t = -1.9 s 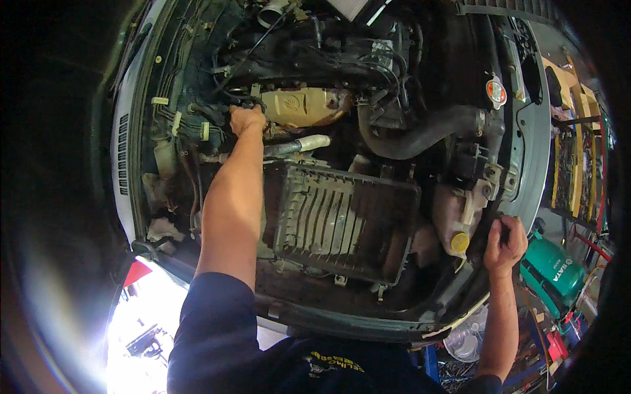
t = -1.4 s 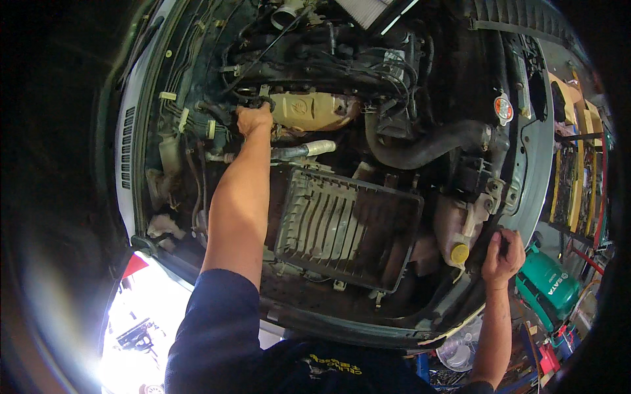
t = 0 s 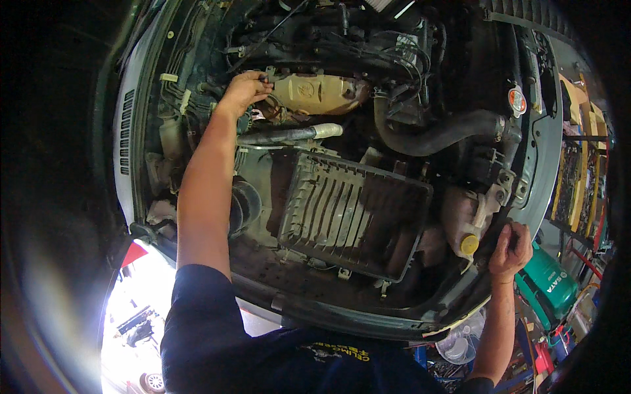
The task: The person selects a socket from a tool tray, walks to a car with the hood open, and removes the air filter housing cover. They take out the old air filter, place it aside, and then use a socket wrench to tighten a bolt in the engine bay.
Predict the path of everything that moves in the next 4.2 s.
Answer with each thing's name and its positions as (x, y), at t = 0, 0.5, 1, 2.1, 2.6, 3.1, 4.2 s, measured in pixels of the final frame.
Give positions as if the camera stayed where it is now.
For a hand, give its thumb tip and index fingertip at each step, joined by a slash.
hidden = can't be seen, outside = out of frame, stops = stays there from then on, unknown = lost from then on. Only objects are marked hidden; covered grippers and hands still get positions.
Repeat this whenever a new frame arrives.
black sensor cable with connector: (266, 87) (263, 94) (260, 95) (264, 103) (262, 96) (258, 105) (272, 93)
left hand: (263, 79)/(265, 75) (269, 91)/(255, 88) (250, 90)/(249, 87) (254, 97)/(258, 102) (260, 92)/(252, 93) (257, 114)/(248, 112) (267, 125)/(270, 120)

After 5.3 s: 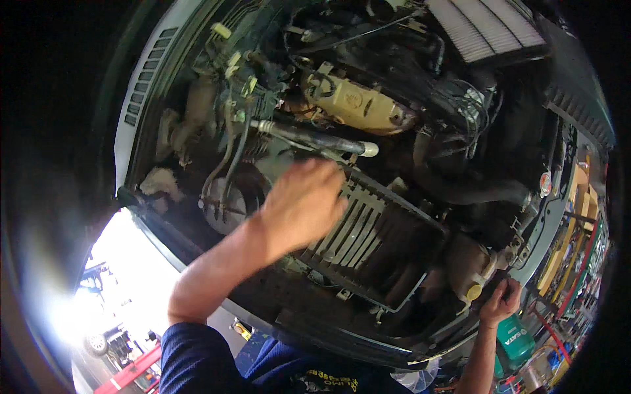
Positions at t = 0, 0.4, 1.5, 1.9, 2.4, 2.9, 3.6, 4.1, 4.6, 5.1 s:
left hand: (339, 199)/(335, 176) (332, 287)/(335, 256) (325, 310)/(336, 282) (330, 310)/(327, 296) (328, 300)/(326, 293) (328, 294)/(325, 287) (325, 289)/(324, 283) (330, 289)/(326, 279) (309, 261)/(309, 251) outside
right hand: (505, 281)/(506, 282) (511, 279)/(511, 282) (513, 285)/(512, 289) (519, 277)/(520, 283) (522, 272)/(522, 277) (522, 271)/(521, 276) (517, 272)/(518, 274) (510, 273)/(512, 273) (496, 265)/(503, 264) (303, 364)/(307, 358)

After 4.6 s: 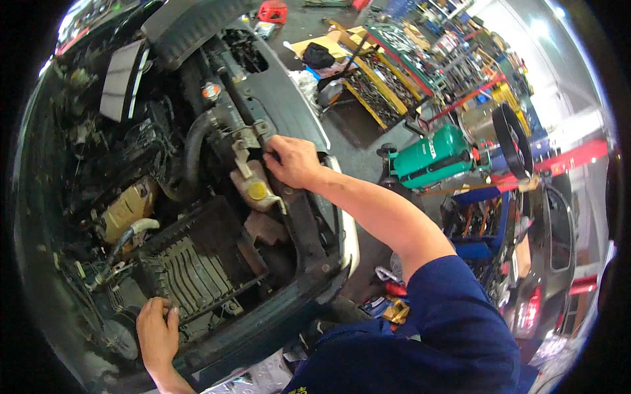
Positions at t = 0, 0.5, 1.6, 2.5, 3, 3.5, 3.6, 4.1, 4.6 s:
left hand: (173, 313)/(166, 308) (395, 265)/(394, 254) (493, 329)/(491, 323) (495, 316)/(491, 310) (500, 312)/(491, 307) (507, 294)/(493, 293) (509, 292)/(494, 290) (278, 263)/(268, 256) (224, 344)/(222, 347)
right hand: (268, 158)/(273, 150) (234, 372)/(230, 365) outside outside outside outside outside (343, 320)/(342, 323) (292, 356)/(293, 346)

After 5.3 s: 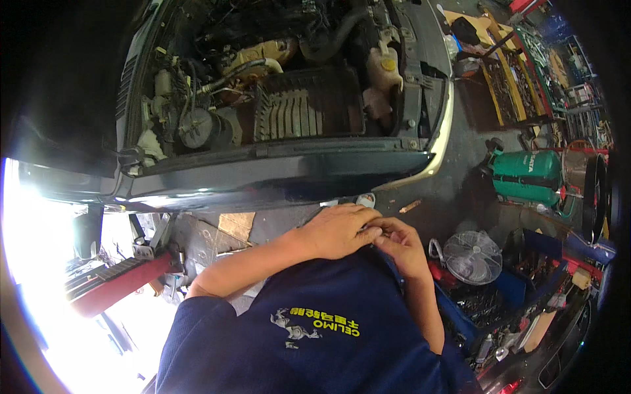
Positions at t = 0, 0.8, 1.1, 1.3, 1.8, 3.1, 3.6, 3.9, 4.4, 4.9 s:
left hand: (378, 236)/(377, 219) (381, 275)/(377, 257) (368, 273)/(368, 257) (344, 274)/(346, 259) (342, 298)/(341, 289) (250, 361)/(255, 360) (241, 384)/(244, 383) outside outside outside
right hand: (376, 238)/(371, 225) (397, 244)/(393, 249) (378, 249)/(374, 250) (354, 249)/(348, 251) (357, 276)/(350, 274) (225, 311)/(223, 310) (222, 308)/(224, 305) (218, 345)/(218, 343) (257, 389)/(256, 388) outside

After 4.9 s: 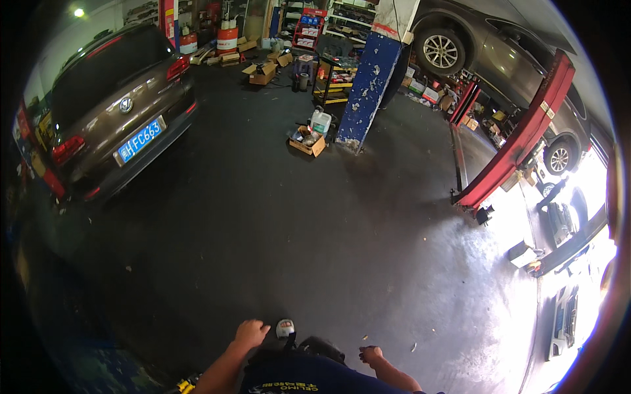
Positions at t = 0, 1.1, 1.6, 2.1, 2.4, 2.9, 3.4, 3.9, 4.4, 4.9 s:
left hand: (269, 328)/(260, 331) (233, 168)/(229, 170) (248, 106)/(247, 108) (253, 101)/(251, 103) (278, 67)/(277, 69) (280, 75)/(277, 77) (297, 68)/(295, 70) (322, 63)/(321, 64) stops
right hand: (357, 350)/(358, 352) (306, 169)/(308, 171) (298, 139)/(298, 141) (306, 94)/(306, 97) (299, 106)/(300, 109) (313, 92)/(314, 94) (328, 83)/(327, 84) (323, 74)/(322, 77) (327, 79)/(327, 79) (331, 78)/(329, 80)

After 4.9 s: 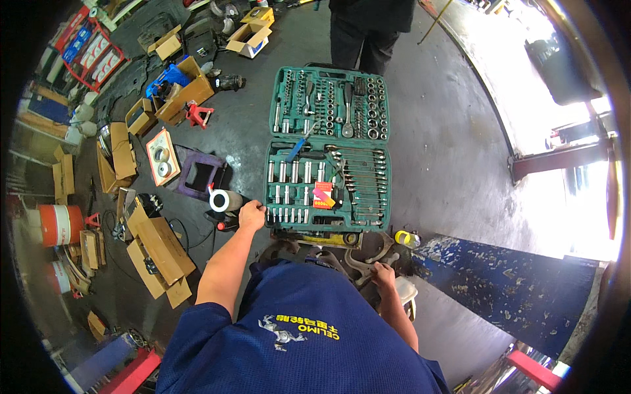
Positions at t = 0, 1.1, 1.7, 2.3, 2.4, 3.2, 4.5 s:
small ratchet wrench with dark handle: (308, 99) (308, 101) (299, 186) (318, 244) (326, 248) (333, 293) (324, 286)
left hand: (264, 207)/(259, 207) (311, 112)/(312, 112) (297, 184)/(299, 192) (310, 209)/(310, 214) (308, 188)/(308, 192) (284, 104)/(280, 103) (306, 230)/(306, 213)
right hand: (376, 263)/(373, 265) (323, 338)/(322, 339) (331, 239)/(347, 221) (320, 252)/(321, 253) (327, 257)/(327, 257) (335, 299)/(327, 303) (325, 289)/(318, 293)

